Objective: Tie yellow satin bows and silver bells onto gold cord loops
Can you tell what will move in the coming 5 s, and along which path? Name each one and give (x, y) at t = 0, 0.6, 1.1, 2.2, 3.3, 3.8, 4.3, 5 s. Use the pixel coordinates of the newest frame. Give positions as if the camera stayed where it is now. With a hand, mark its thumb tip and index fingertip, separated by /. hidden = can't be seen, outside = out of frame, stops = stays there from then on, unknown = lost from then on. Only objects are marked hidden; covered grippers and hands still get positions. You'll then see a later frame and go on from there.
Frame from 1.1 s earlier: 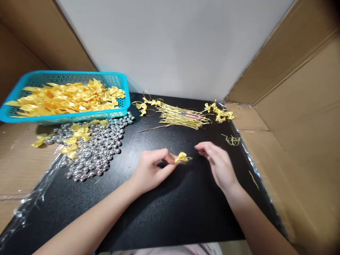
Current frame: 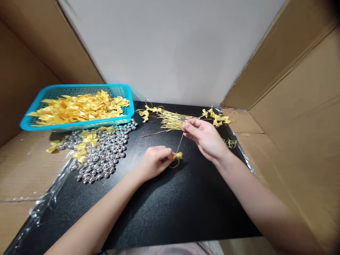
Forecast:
yellow satin bow with silver bell: (178, 156) (179, 159) (182, 166) (189, 163) (187, 165) (187, 166) (182, 160) (184, 158)
gold cord loop: (180, 142) (184, 139) (191, 134) (195, 136) (193, 131) (193, 132) (195, 152) hidden
left hand: (173, 158)/(169, 165) (179, 160)/(175, 159) (181, 165)/(183, 165) (188, 166)/(184, 166) (187, 163)/(179, 165) (187, 165)/(182, 162) (186, 166)/(183, 154) (182, 160)/(181, 158)
right hand: (180, 124)/(185, 127) (189, 113)/(189, 105) (199, 86)/(202, 86) (203, 86)/(205, 90) (193, 61)/(199, 65) (198, 77)/(199, 78) (187, 133)/(195, 134) (183, 161)/(188, 163)

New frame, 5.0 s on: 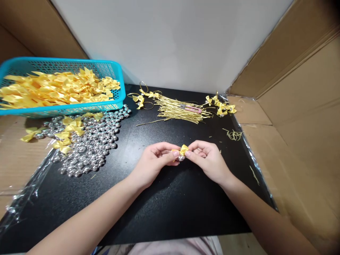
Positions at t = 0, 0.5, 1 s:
left hand: (181, 154)/(180, 151) (181, 155)/(178, 148) (179, 153)/(174, 146)
right hand: (182, 155)/(188, 157) (183, 156)/(187, 158) (176, 161)/(183, 164)

